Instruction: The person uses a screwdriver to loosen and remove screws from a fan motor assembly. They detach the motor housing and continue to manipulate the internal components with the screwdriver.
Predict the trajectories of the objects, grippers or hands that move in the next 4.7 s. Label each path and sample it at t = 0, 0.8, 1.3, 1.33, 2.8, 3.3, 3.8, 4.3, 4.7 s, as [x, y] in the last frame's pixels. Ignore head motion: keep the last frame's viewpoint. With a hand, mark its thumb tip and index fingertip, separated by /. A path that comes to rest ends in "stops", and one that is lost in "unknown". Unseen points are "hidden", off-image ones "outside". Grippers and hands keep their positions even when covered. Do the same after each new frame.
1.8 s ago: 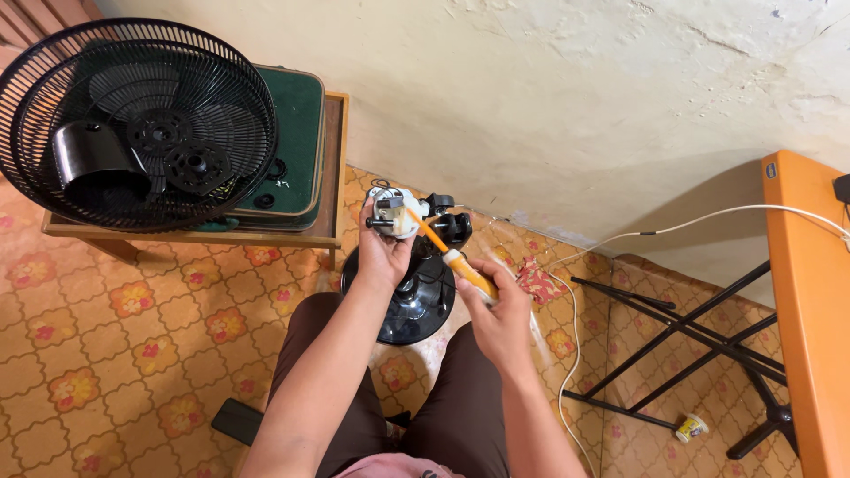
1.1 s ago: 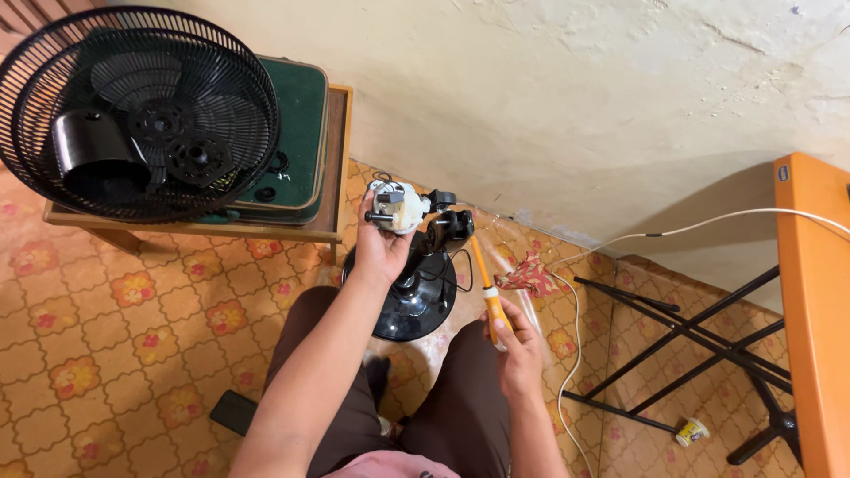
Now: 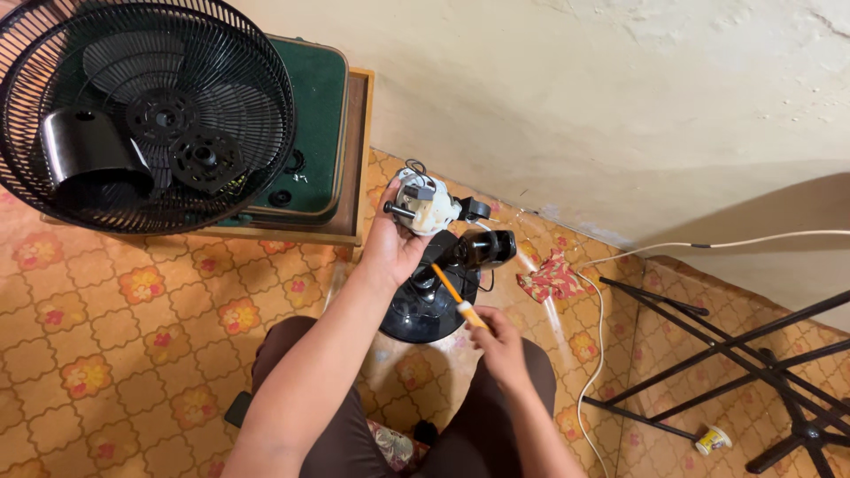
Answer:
orange and white screwdriver: [464, 305] [555, 209] [397, 135] [393, 137] [324, 106] [313, 100] [297, 124] stops
fan motor with white gearbox: [422, 204] [407, 221] [400, 239] [400, 239] [393, 237] [394, 240] [395, 240] [398, 227] [415, 213]
left hand: [389, 184]/[415, 182] [373, 206]/[401, 201] [367, 224]/[394, 218] [367, 224]/[394, 218] [360, 226]/[391, 221] [360, 230]/[392, 223] [361, 229]/[386, 220] [363, 214]/[389, 207] [381, 196]/[410, 192]
right hand: [475, 331]/[471, 313] [564, 232]/[556, 221] [409, 150]/[408, 150] [406, 153]/[405, 151] [325, 125]/[338, 116] [316, 122]/[313, 95] [332, 145]/[327, 111] [420, 185]/[416, 165] [478, 216]/[480, 198]

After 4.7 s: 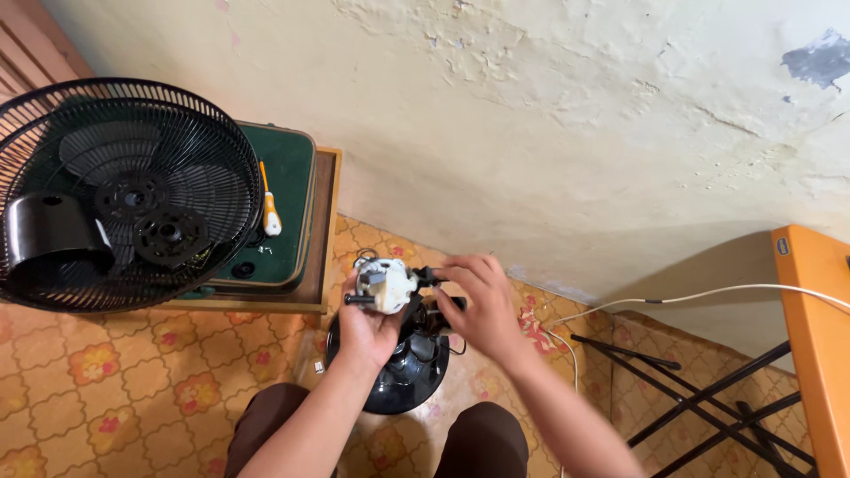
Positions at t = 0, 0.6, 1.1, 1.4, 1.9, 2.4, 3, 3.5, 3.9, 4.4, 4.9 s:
left hand: [350, 271]/[379, 265] [361, 265]/[391, 255] [363, 266]/[393, 256] [363, 269]/[392, 259] [362, 265]/[394, 258] [359, 264]/[391, 258] [362, 266]/[392, 256] [367, 265]/[390, 261] [366, 267]/[389, 262] [363, 262]/[387, 260] [360, 260]/[387, 258]
right hand: [439, 291]/[440, 274] [400, 306]/[410, 299] [407, 310]/[414, 304] [408, 312]/[415, 307] [409, 317]/[414, 320] [406, 319]/[411, 313] [410, 322]/[419, 317] [396, 322]/[421, 269] [401, 292]/[414, 270] [420, 275]/[421, 259] [421, 290]/[425, 278]

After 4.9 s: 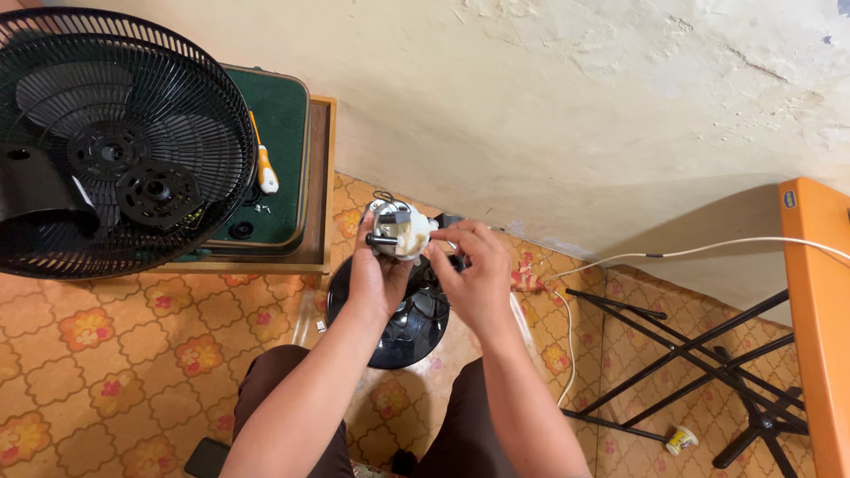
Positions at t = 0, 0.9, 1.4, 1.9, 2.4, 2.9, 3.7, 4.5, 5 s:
fan motor with white gearbox: [400, 231] [407, 235] [415, 239] [416, 241] [415, 243] [414, 242] [397, 232] [383, 229] [374, 261]
small silver screw: hidden hidden hidden hidden hidden hidden [447, 271] [485, 305] [498, 287]
left hand: [362, 215]/[390, 213] [379, 226]/[385, 217] [390, 234]/[391, 224] [394, 239]/[390, 221] [394, 241]/[390, 229] [392, 241]/[390, 232] [360, 218]/[378, 213] [349, 209]/[369, 205] [333, 250]/[357, 243]
right hand: [432, 246]/[436, 233] [418, 249]/[440, 250] [414, 267]/[427, 263] [415, 264]/[425, 261] [414, 269]/[424, 259] [419, 265]/[425, 267] [462, 279]/[461, 271] [489, 311]/[487, 304] [504, 291]/[503, 284]

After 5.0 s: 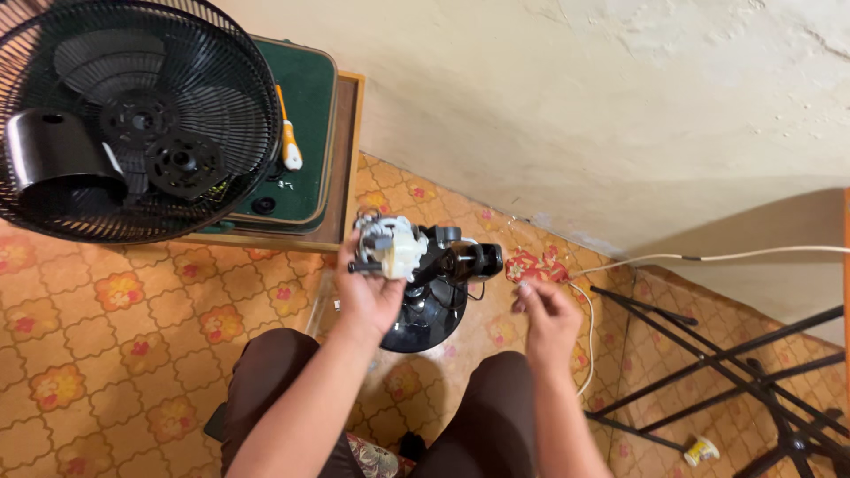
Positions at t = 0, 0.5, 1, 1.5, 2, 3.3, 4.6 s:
fan motor with white gearbox: [392, 248] [380, 256] [383, 262] [378, 269] [353, 279] [339, 283] [377, 289]
small silver screw: [518, 284] [411, 171] hidden hidden hidden [333, 183] hidden
left hand: [351, 235]/[376, 229] [340, 247]/[369, 235] [345, 252]/[375, 241] [338, 258]/[365, 245] [307, 274]/[334, 256] [299, 275]/[334, 261] [335, 279]/[365, 266]
right hand: [524, 288]/[523, 282] [420, 171]/[416, 172] [470, 234]/[464, 234] [455, 229]/[449, 230] [433, 229]/[429, 234] [338, 185]/[337, 184] [440, 294]/[440, 272]

